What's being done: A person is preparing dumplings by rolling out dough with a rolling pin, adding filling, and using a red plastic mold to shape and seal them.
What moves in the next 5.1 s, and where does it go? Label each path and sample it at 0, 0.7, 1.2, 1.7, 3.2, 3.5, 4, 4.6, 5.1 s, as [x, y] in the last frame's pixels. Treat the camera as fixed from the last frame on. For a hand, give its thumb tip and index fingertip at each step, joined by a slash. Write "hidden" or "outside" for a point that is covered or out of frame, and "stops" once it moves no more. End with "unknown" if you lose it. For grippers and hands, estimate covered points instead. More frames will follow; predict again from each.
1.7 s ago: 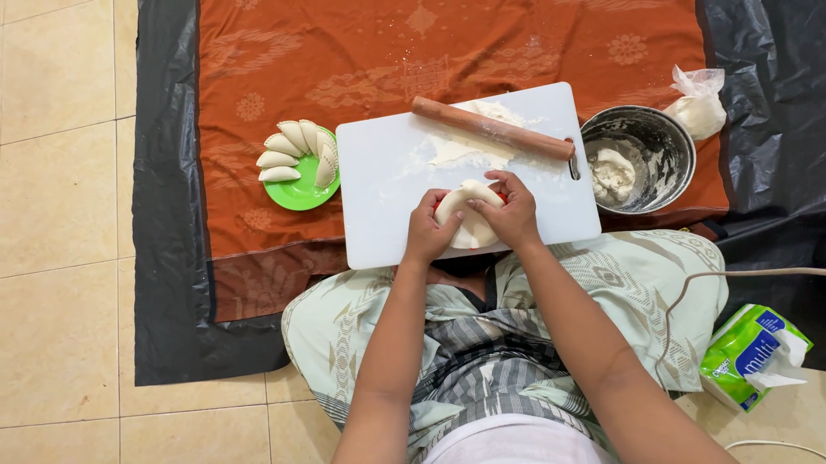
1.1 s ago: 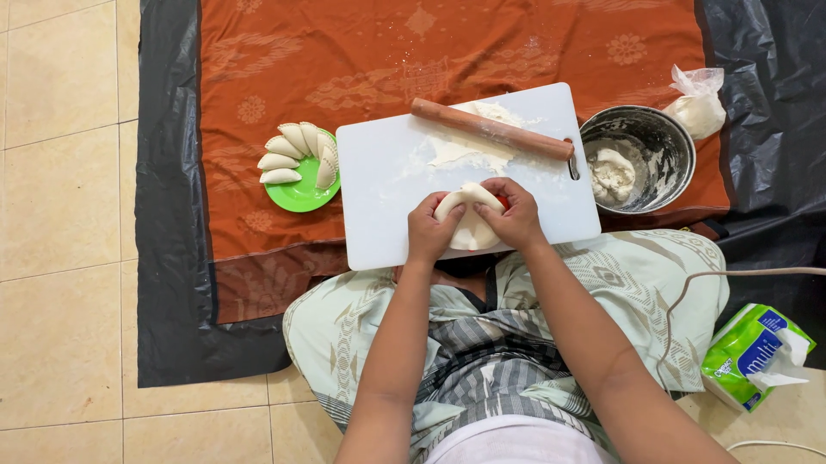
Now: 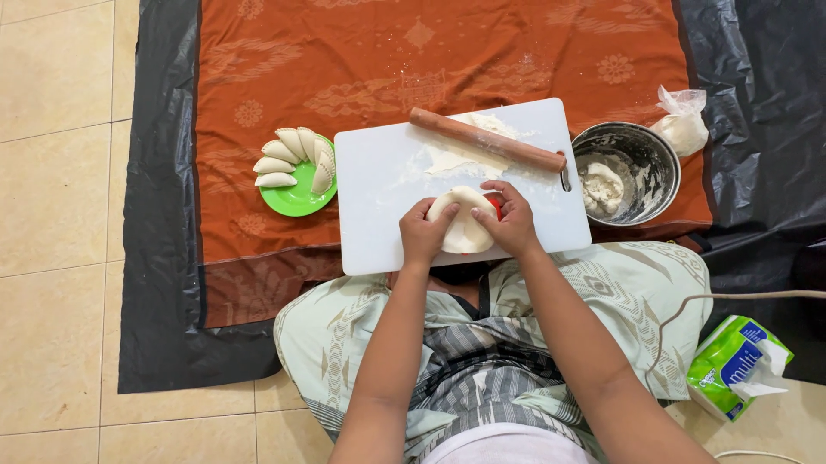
left hand: [457, 206]/[446, 207] [461, 213]/[451, 209] [455, 210]/[445, 205] [465, 227]/[427, 182] [458, 231]/[428, 181] [459, 226]/[429, 181] [457, 223]/[454, 204] [460, 228]/[458, 213] [465, 218]/[453, 208]
right hand: [474, 213]/[482, 186] [469, 213]/[484, 187] [473, 214]/[489, 179] [478, 218]/[494, 170] [480, 233]/[490, 171] [480, 234]/[491, 171] [478, 212]/[487, 189] [473, 213]/[485, 190] [476, 218]/[483, 184]

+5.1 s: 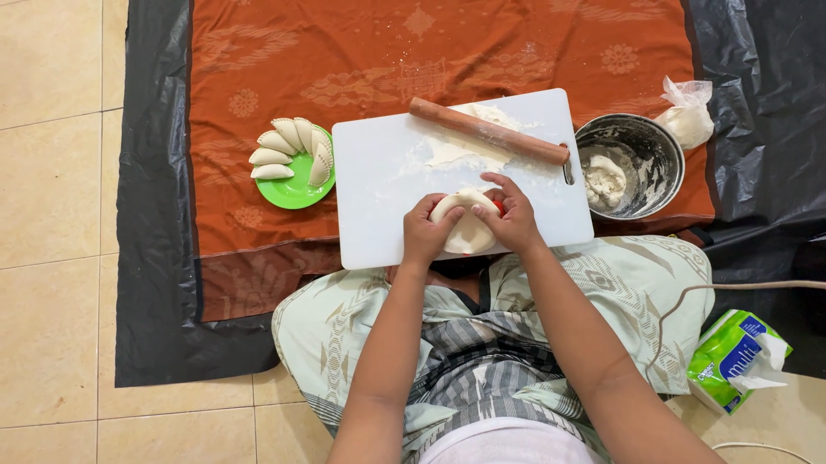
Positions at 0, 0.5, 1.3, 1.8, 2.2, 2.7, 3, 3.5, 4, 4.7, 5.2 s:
red plastic dumpling mold: [497, 206] [496, 207] [494, 195] [497, 191] [461, 212] [461, 213] [466, 211] [466, 210] [471, 215] [470, 215] [479, 222]
dough wrapper / dumpling: [467, 220] [464, 219] [461, 207] [466, 202] [461, 198] [453, 195] [456, 189] [459, 190] [462, 206] [462, 206] [463, 219]
left hand: [464, 210]/[452, 201] [462, 207]/[451, 199] [465, 220]/[437, 184] [419, 205]/[415, 181] [469, 226]/[439, 183] [476, 230]/[437, 181] [477, 230]/[434, 180] [478, 230]/[453, 202] [478, 235]/[457, 211] [478, 232]/[461, 217] [484, 236]/[469, 218]
right hand: [475, 210]/[483, 176] [471, 218]/[487, 172] [477, 227]/[489, 164] [498, 198]/[504, 162] [490, 204]/[487, 173] [489, 169]/[479, 195] [509, 170]/[482, 195] [514, 173]/[484, 198] [507, 169]/[482, 199] [507, 173]/[482, 202] [482, 206]/[478, 194]

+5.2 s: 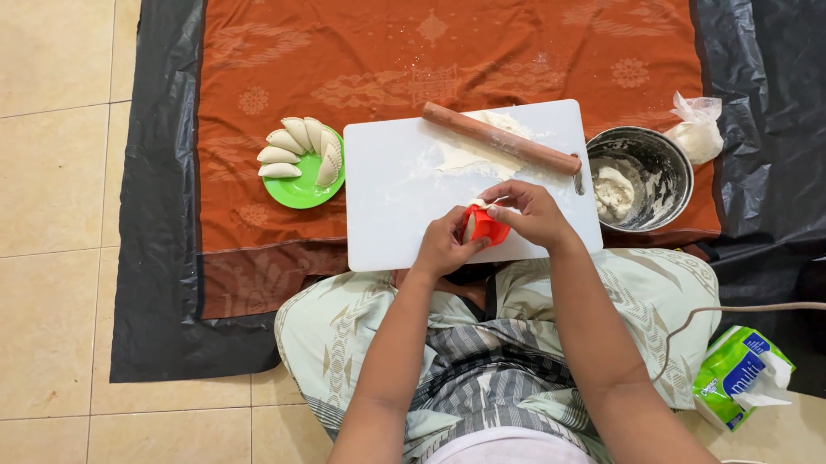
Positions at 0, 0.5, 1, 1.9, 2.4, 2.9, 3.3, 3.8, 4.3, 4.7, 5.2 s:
red plastic dumpling mold: [487, 227] [488, 227] [461, 209] [426, 203] [459, 220] [464, 213] [472, 213] [465, 212] [489, 199] [472, 215] [468, 221]
dough wrapper / dumpling: [471, 224] [472, 226] hidden hidden hidden hidden [455, 204] [442, 206] [422, 207] [304, 174] [317, 171]
strip of dough trimmings: [480, 204] [489, 205] [495, 206] [495, 197] [523, 183] stops
left hand: [492, 241]/[477, 223] [493, 243]/[478, 224] [480, 232]/[460, 208] [438, 219]/[423, 199] [460, 232]/[459, 206] [476, 229]/[444, 192] [452, 214]/[434, 196] [432, 208]/[430, 192] [433, 209]/[416, 194] [322, 176]/[298, 165] [319, 185]/[321, 169]
right hand: [491, 212]/[486, 199] [491, 219]/[486, 196] [500, 205]/[503, 193] [510, 189]/[510, 200] [479, 222]/[480, 217] [474, 221]/[487, 227] [491, 217]/[502, 223] [472, 217]/[488, 222] [519, 202]/[527, 211] [501, 217]/[510, 221] [497, 226]/[507, 229]

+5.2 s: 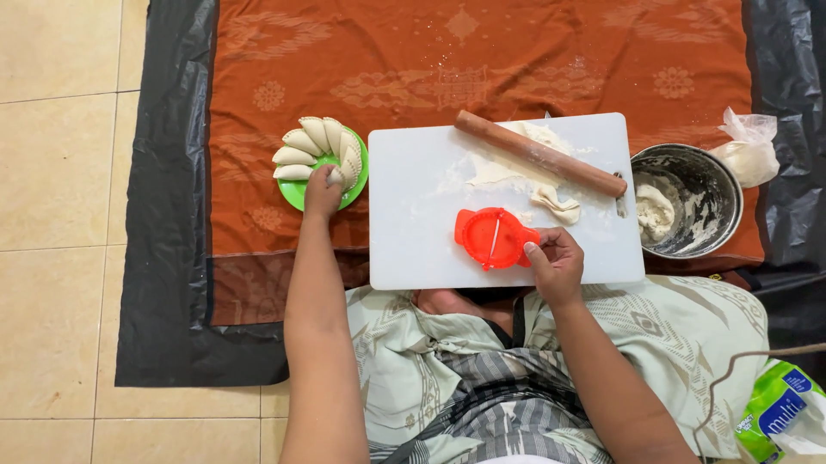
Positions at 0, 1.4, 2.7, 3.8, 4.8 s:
red plastic dumpling mold: [494, 238] [494, 237] [493, 236] [387, 162] [387, 162]
strip of dough trimmings: [556, 205] [556, 205] [556, 205] [505, 214] [498, 209]
left hand: [335, 186]/[337, 168] [340, 173]/[338, 169] [313, 160]/[314, 154] [494, 231]/[494, 203] [497, 220]/[485, 206]
right hand: [524, 245]/[535, 247] [525, 245]/[536, 247] [523, 246]/[535, 246] [508, 226]/[511, 203] [649, 169]/[663, 160]

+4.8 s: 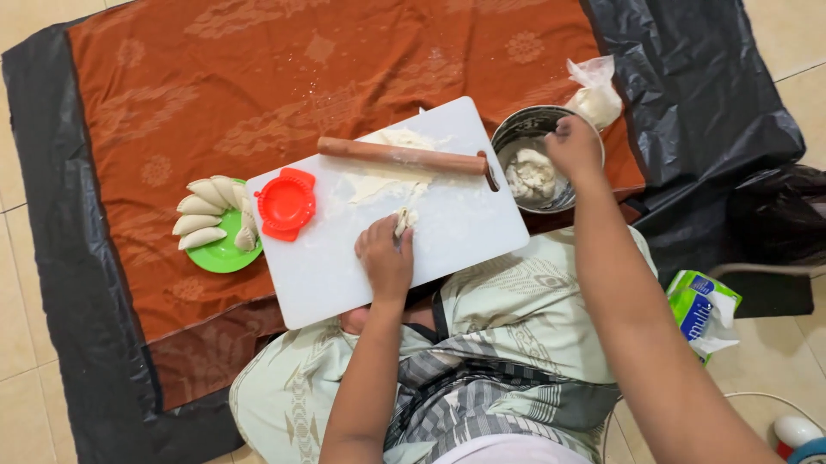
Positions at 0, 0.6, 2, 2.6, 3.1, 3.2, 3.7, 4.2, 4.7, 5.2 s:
large lump of dough: [532, 175] [532, 174] [547, 190] [545, 175] [552, 181] [553, 181] [548, 183] [563, 179] [581, 154] [574, 161]
steel mixing bowl: [545, 160] [560, 173] [571, 169] [576, 168] [578, 173] [577, 172] [575, 169] [586, 159] [589, 157] [582, 160]
right hand: [546, 138]/[558, 126] [516, 183]/[535, 166] [550, 169]/[554, 162] [518, 189]/[532, 182] [527, 188]/[535, 175] [533, 183]/[538, 172] [546, 170]/[542, 159] [561, 171]/[558, 158] [570, 162]/[572, 146] [571, 158]/[574, 141]

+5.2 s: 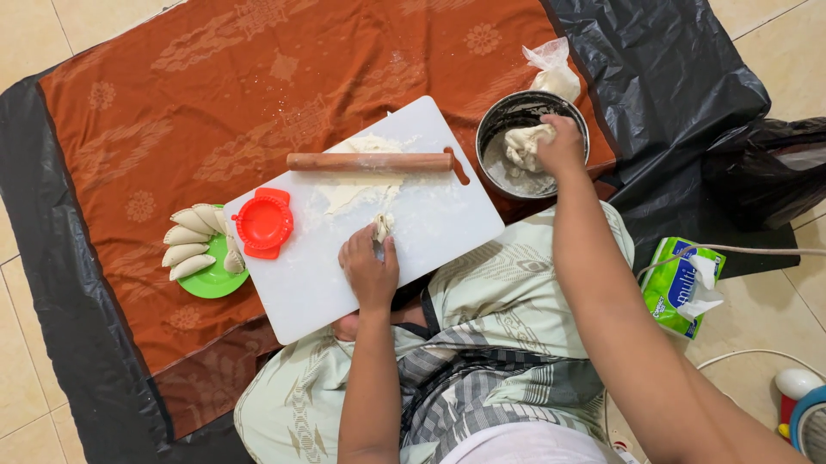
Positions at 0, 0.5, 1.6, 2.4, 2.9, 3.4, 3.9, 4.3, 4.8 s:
large lump of dough: [528, 146] [537, 131] [539, 129] [536, 136] [539, 136] [518, 148] [513, 152] stops
steel mixing bowl: [532, 144] [535, 143] [535, 145] [529, 158] [530, 158] [528, 160] [528, 159] [521, 158] [520, 160]
right hand: [539, 139]/[541, 121] [518, 172]/[517, 165] [521, 157]/[521, 161] [513, 148]/[507, 152] [505, 148]/[507, 149] [526, 142]/[540, 130] [518, 147]/[525, 132] [520, 143]/[523, 132] [532, 136]/[541, 117]

